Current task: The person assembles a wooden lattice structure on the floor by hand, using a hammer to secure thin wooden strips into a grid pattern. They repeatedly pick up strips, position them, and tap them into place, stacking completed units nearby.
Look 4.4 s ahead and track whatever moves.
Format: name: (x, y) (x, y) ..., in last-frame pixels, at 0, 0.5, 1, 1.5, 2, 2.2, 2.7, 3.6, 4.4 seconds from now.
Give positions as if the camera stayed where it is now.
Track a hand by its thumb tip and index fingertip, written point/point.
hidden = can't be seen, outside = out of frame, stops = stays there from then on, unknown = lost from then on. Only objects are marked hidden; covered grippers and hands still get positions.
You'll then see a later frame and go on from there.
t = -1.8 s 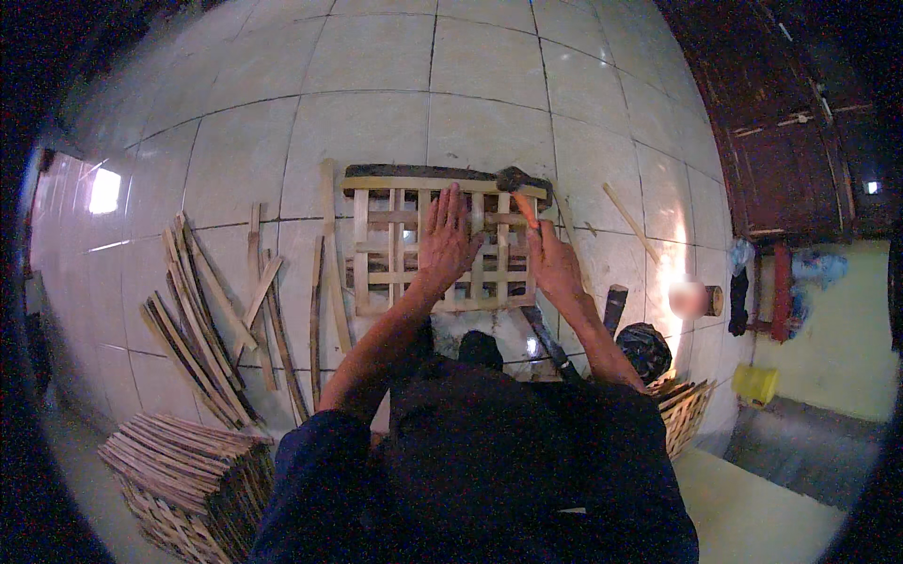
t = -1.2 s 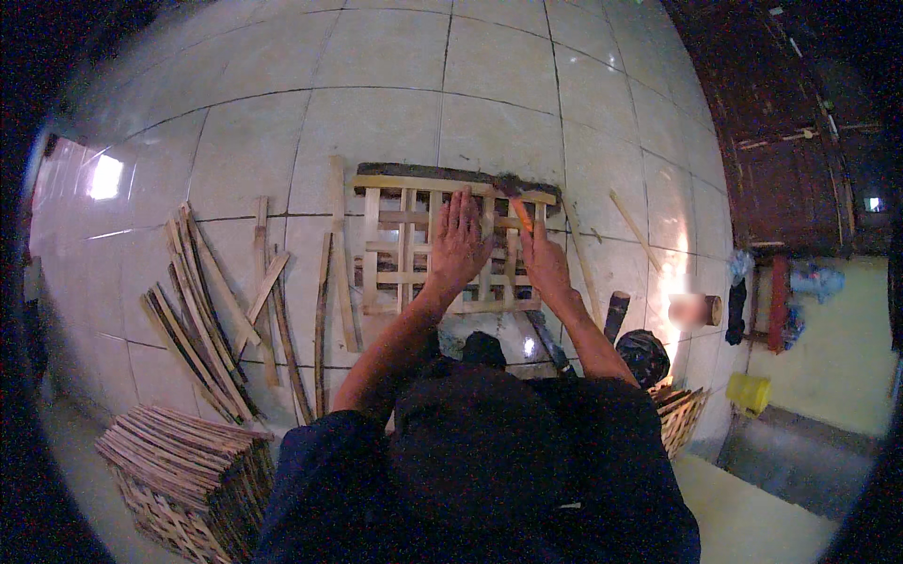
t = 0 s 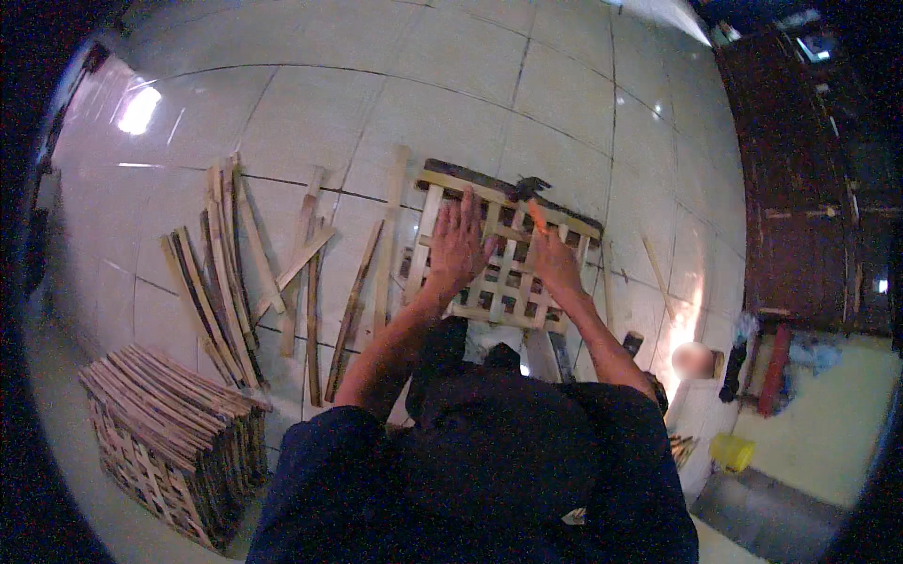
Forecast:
claw hammer with orange handle: (536, 214) (451, 154) (465, 146) (481, 193) (606, 337) (601, 337) (603, 341) (603, 341) hidden
woven bamboo lattice panel: (499, 254) (499, 250) (494, 250) (498, 253) (497, 253) (495, 248) (531, 230) (508, 240) (518, 235)
left hand: (491, 237)/(473, 199) (492, 241)/(479, 206) (492, 240)/(478, 206) (488, 243)/(476, 209) (492, 243)/(500, 213) (498, 239)/(507, 213) (539, 200)/(528, 175) (446, 302)/(457, 277) (448, 302)/(462, 288)
right hand: (537, 232)/(543, 236) (476, 173)/(465, 146) (486, 184)/(475, 153) (500, 222)/(502, 190) (596, 355)/(605, 348) (588, 354)/(600, 347) (554, 343)/(561, 328) (525, 313)/(511, 291) (599, 276)/(608, 273)

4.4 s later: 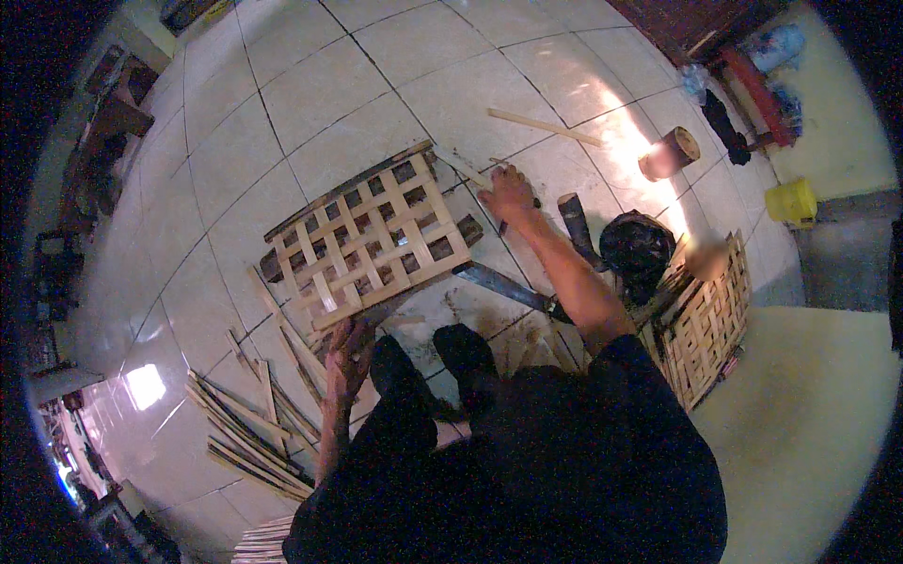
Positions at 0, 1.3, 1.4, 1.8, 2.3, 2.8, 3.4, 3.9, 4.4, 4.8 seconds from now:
woven bamboo lattice panel: (370, 237) (388, 216) (388, 215) (385, 216) (384, 213) (390, 206) (386, 209) stops
long bamboo strip: hidden (251, 447) (251, 447) (251, 447) (249, 443) (267, 421) stops
wide tan bamboo strip: hidden hidden hidden hidden hidden (245, 408) (235, 426) (232, 434) stops
left hand: (368, 338)/(365, 319) (325, 366)/(299, 359) (300, 386)/(277, 383) (265, 404)/(259, 405) (273, 439)/(256, 440) (287, 421)/(275, 423) (269, 428)/(266, 430) (276, 465)/(272, 470) (270, 460)/(268, 461) (276, 421)/(266, 420)
right hand: (486, 186)/(493, 174) (501, 201)/(502, 189) (499, 203)/(499, 190) (486, 209)/(487, 196) (488, 214)/(487, 201) (493, 216)/(493, 204) stops

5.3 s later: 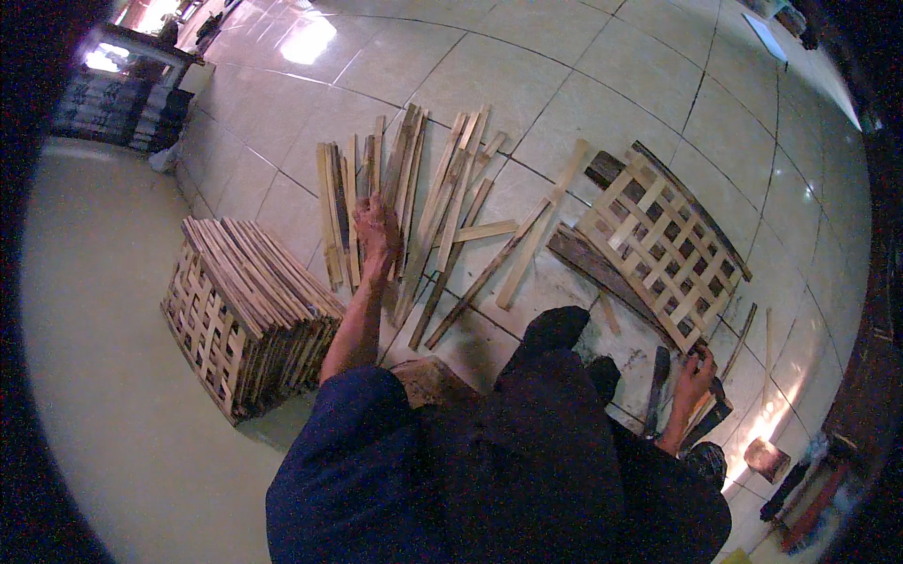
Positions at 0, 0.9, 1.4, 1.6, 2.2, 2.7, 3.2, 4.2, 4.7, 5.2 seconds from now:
flat bamboo edging strip: (391, 183) (415, 174) (481, 157) (575, 187) (619, 205) (620, 308) (617, 291) stops
left hand: (394, 204)/(385, 195) (415, 194)/(411, 205) (447, 198)/(445, 182) (526, 224)/(523, 208) (561, 230)/(568, 215) (583, 235)/(584, 207) (590, 203)/(586, 191) (586, 213)/(580, 196) (560, 267)/(580, 205) (573, 218)/(571, 201)
right hand: (695, 355)/(704, 348) (693, 357)/(700, 349) (676, 342)/(691, 335) (669, 336)/(684, 324) (680, 334)/(697, 322) (674, 341)/(663, 337) (671, 341)/(663, 336) (665, 343)/(695, 320) (665, 347)/(686, 327) (691, 323)/(708, 317)

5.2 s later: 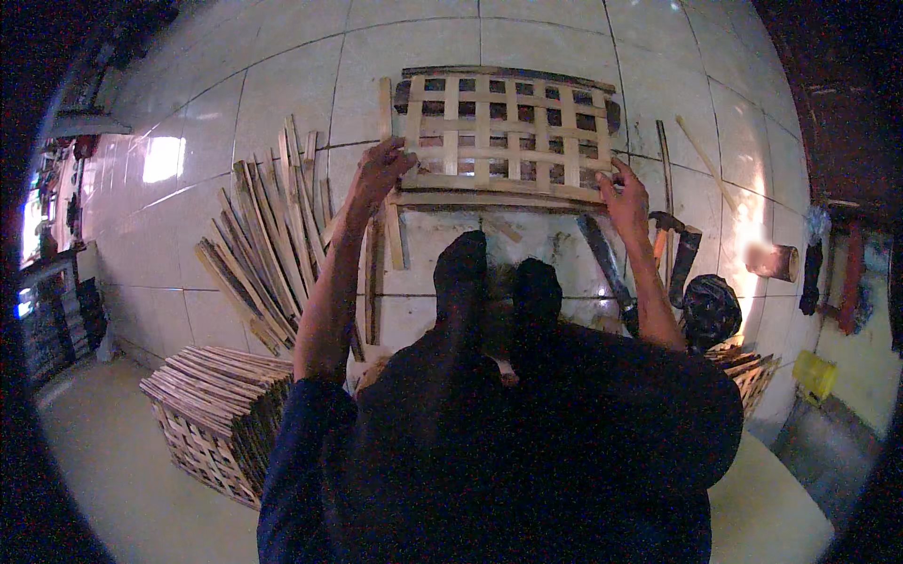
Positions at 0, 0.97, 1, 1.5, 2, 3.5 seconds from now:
right hand: (599, 178)/(616, 161) (543, 210)/(541, 193) (543, 209)/(541, 192) (546, 207)/(542, 194) (553, 213)/(549, 198) (613, 188)/(614, 184)

